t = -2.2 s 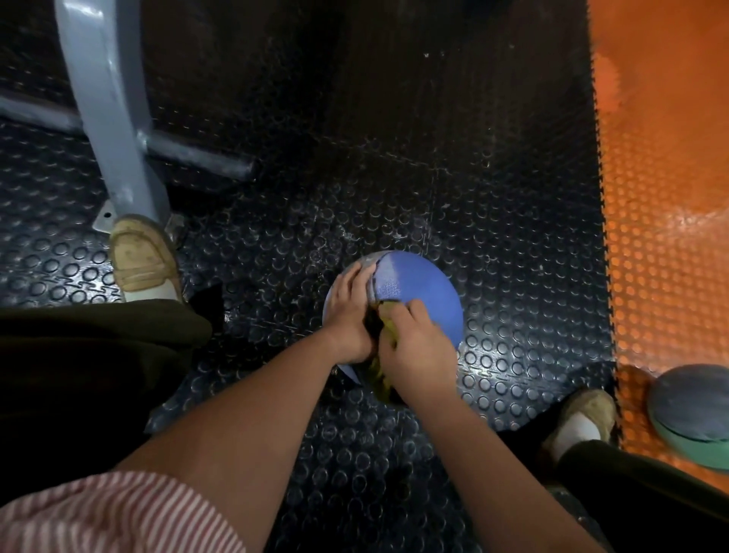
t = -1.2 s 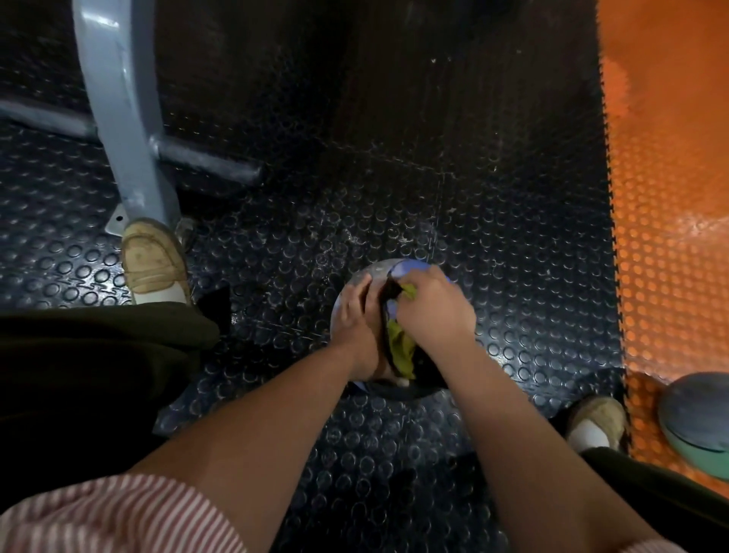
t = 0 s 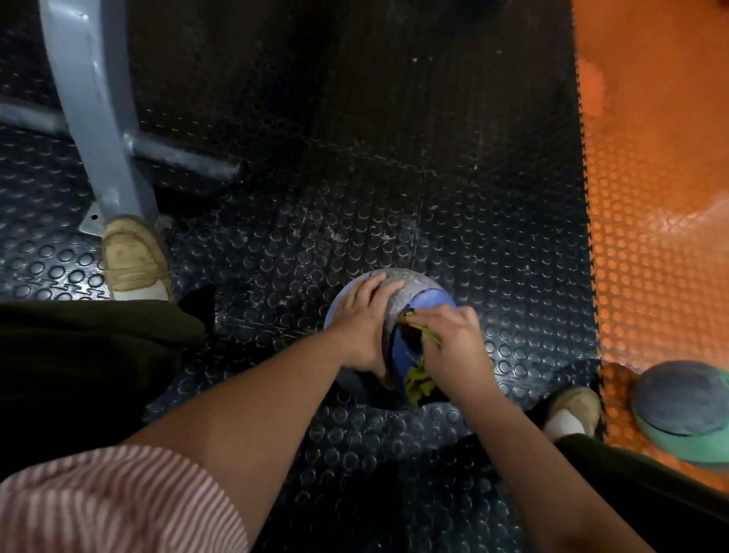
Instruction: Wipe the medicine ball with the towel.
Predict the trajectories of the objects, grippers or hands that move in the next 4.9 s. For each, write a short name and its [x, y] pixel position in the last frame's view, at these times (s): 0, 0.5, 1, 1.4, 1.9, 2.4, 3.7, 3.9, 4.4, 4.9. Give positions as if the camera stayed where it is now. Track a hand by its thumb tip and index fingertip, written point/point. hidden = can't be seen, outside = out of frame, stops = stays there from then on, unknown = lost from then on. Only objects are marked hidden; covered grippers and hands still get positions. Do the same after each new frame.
blue and gray 5 kg medicine ball: [393, 336] [389, 343] [390, 349] [384, 350] [387, 349] [384, 347] [379, 340] [379, 341] [379, 337] [379, 328]
yellow-green and black towel: [421, 363] [414, 365] [428, 372] [424, 363] [428, 355] [434, 356] [425, 340] [407, 357] [410, 356] [416, 340]
left hand: [398, 382]/[398, 276] [378, 394]/[389, 285] [354, 390]/[384, 289] [377, 372]/[350, 285] [378, 360]/[351, 287] [390, 369]/[351, 285] [381, 348]/[333, 282] [389, 363]/[332, 286] [389, 354]/[335, 281] [383, 330]/[326, 278]
right hand: [435, 335]/[408, 319] [419, 335]/[392, 317] [445, 332]/[439, 310] [391, 346]/[369, 335] [380, 342]/[363, 328] [408, 337]/[381, 314] [375, 324]/[362, 307] [412, 313]/[386, 287] [423, 312]/[398, 288] [400, 302]/[377, 279]

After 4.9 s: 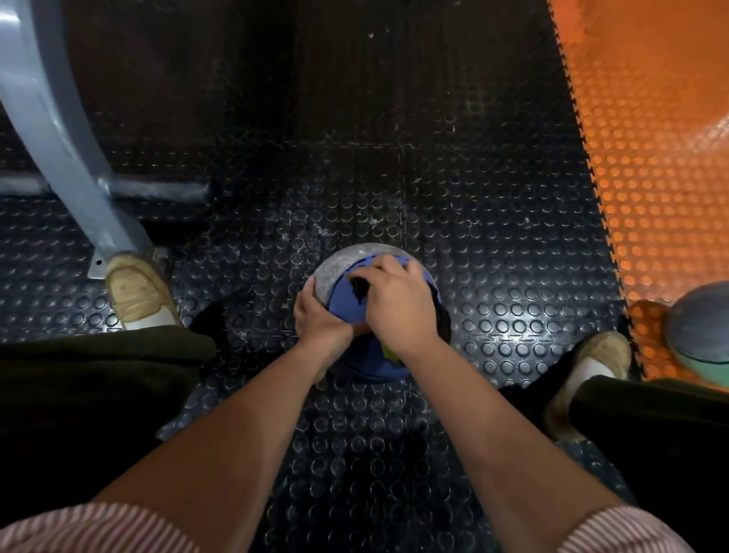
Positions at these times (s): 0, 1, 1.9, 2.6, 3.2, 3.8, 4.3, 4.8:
blue and gray 5 kg medicine ball: [371, 312] [391, 305] [409, 307] [360, 318] [358, 310] [352, 306] [348, 315] [352, 317]
yellow-green and black towel: [404, 317] [428, 331] [462, 308] [329, 283] [355, 254] [401, 257] [342, 250] [400, 270]
left hand: [374, 314]/[311, 274] [366, 305]/[354, 321] [409, 247]/[402, 238] [308, 298]/[307, 278] [310, 285]/[311, 271] [301, 279]/[302, 263] [313, 270]/[311, 256] [315, 291]/[324, 273]
right hand: [380, 283]/[354, 264] [440, 271]/[442, 259] [483, 260]/[492, 260] [316, 296]/[328, 277] [349, 249]/[352, 237] [392, 244]/[393, 250] [339, 265]/[344, 240] [395, 256]/[390, 262]

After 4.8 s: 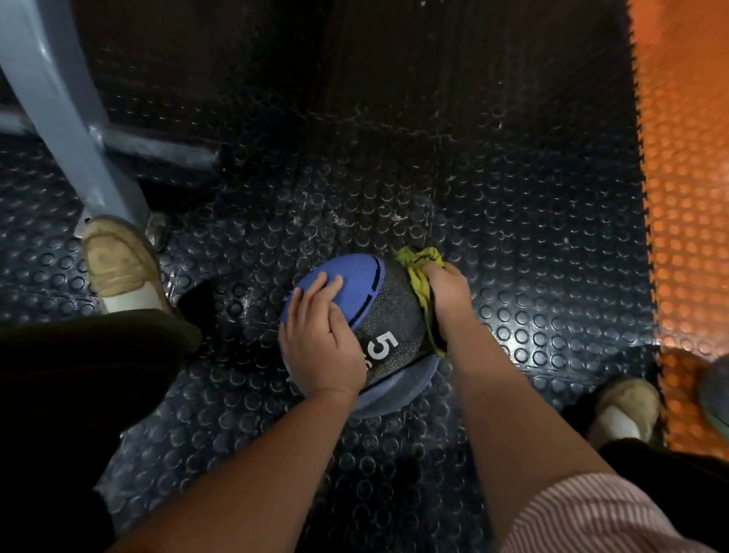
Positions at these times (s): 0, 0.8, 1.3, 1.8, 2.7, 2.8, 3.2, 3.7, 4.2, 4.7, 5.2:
blue and gray 5 kg medicine ball: [364, 334] [361, 328] [360, 315] [358, 318] [353, 318] [346, 317] [338, 320] [339, 322] [357, 318] [361, 310] [366, 306]
yellow-green and black towel: [424, 283] [386, 262] [383, 241] [374, 246] [341, 260] [322, 264] [402, 258] [312, 272] [405, 265] [351, 242] [384, 227]
left hand: [327, 299]/[339, 277] [325, 299]/[330, 277] [321, 277]/[329, 253] [319, 282]/[326, 254] [303, 282]/[318, 284] [289, 289]/[302, 293] [272, 294]/[286, 273] [278, 297]/[290, 285] [321, 276]/[340, 259] [327, 262]/[333, 274] [337, 247]/[353, 242]
right hand: [421, 266]/[415, 272] [389, 253]/[398, 238] [378, 231]/[375, 240] [370, 249]/[379, 226] [336, 270]/[337, 247] [322, 278]/[317, 258] [400, 260]/[393, 241] [303, 283]/[305, 270] [404, 245]/[389, 251] [345, 257]/[349, 242] [384, 226]/[385, 228]

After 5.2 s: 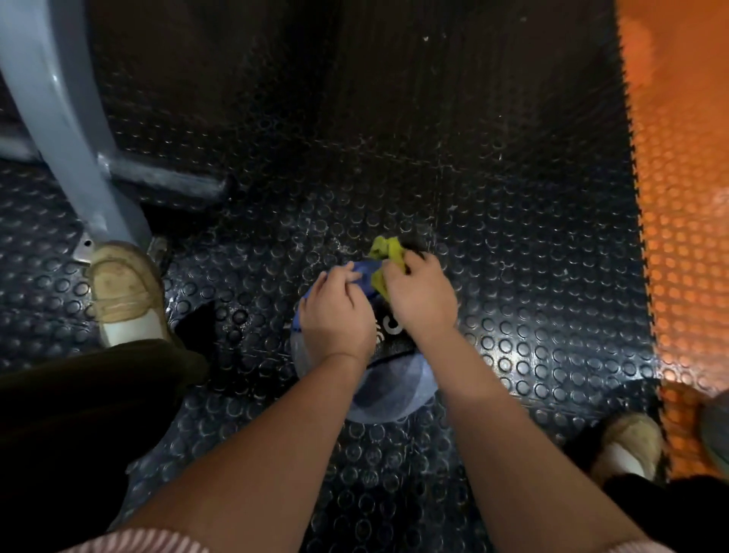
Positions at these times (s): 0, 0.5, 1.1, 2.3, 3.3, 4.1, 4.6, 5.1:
blue and gray 5 kg medicine ball: [370, 342] [385, 341] [383, 335] [394, 327] [396, 330] [388, 320] [397, 317] [403, 312]
yellow-green and black towel: [390, 261] [423, 264] [400, 273] [407, 264] [415, 281] [420, 315] [439, 306] [435, 304]
left hand: [342, 282]/[358, 276] [432, 371]/[370, 272] [408, 359]/[349, 268] [419, 350]/[372, 256] [421, 362]/[372, 267] [406, 344]/[382, 250] [424, 334]/[399, 244] [432, 319]/[400, 237]
right hand: [389, 260]/[390, 261] [431, 257]/[431, 263] [401, 270]/[409, 265] [402, 242]/[408, 237] [396, 255]/[390, 225] [410, 317]/[395, 292] [430, 302]/[421, 285] [430, 303]/[411, 284]

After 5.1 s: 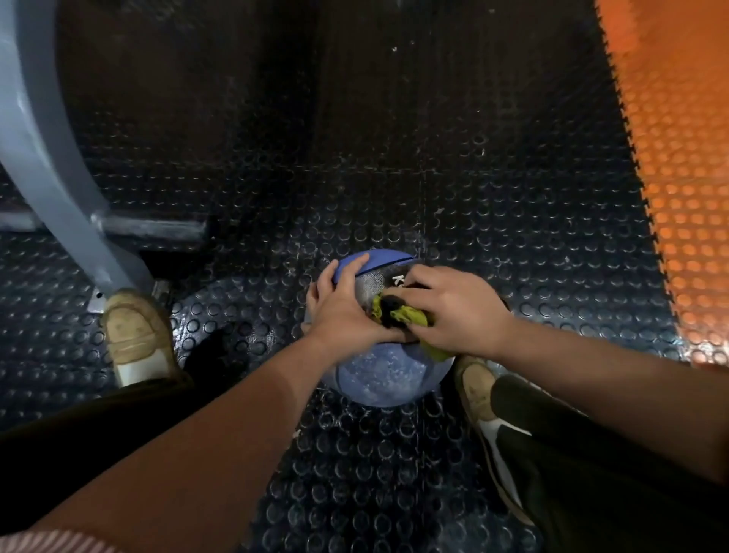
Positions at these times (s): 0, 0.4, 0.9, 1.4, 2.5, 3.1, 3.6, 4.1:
yellow-green and black towel: [410, 317] [428, 322] [430, 320] [429, 291] [429, 305] [426, 286] [412, 302] [409, 321]
left hand: [411, 332]/[373, 253] [419, 345]/[371, 264] [411, 357]/[361, 273] [415, 352]/[364, 269] [395, 337]/[344, 261] [424, 336]/[383, 256] [421, 347]/[366, 256] [417, 350]/[364, 258]
right hand: [402, 317]/[386, 299] [420, 319]/[406, 304] [428, 325]/[409, 309] [415, 271]/[422, 278] [415, 301]/[413, 285] [400, 280]/[409, 267] [406, 315]/[394, 295] [401, 325]/[393, 315]

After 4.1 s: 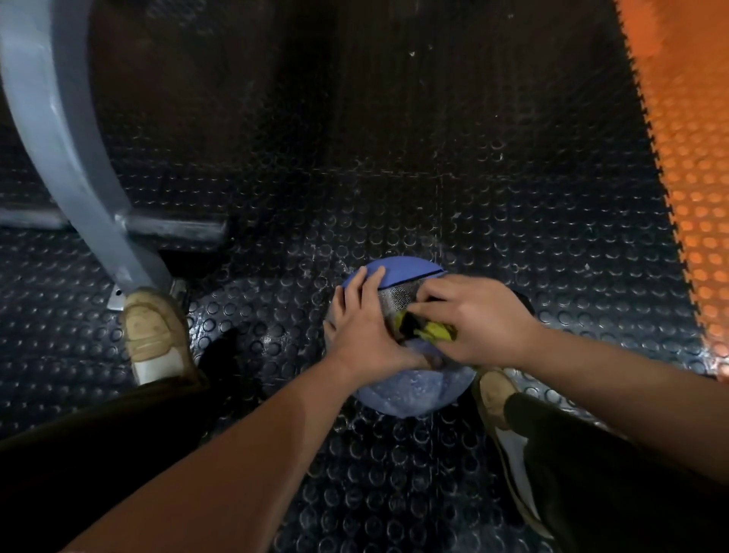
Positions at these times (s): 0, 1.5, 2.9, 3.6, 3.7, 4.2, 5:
yellow-green and black towel: [431, 326] [432, 323] [480, 307] [430, 322] [426, 320] [448, 305] [403, 338]
left hand: [437, 356]/[384, 262] [433, 345]/[384, 252] [438, 344]/[376, 258] [434, 350]/[375, 263] [432, 347]/[375, 261] [435, 344]/[371, 262] [422, 363]/[364, 280]
right hand: [423, 331]/[413, 320] [423, 330]/[423, 328] [469, 308]/[448, 292] [425, 336]/[410, 312] [423, 337]/[404, 310] [432, 318]/[420, 291] [400, 351]/[389, 326]

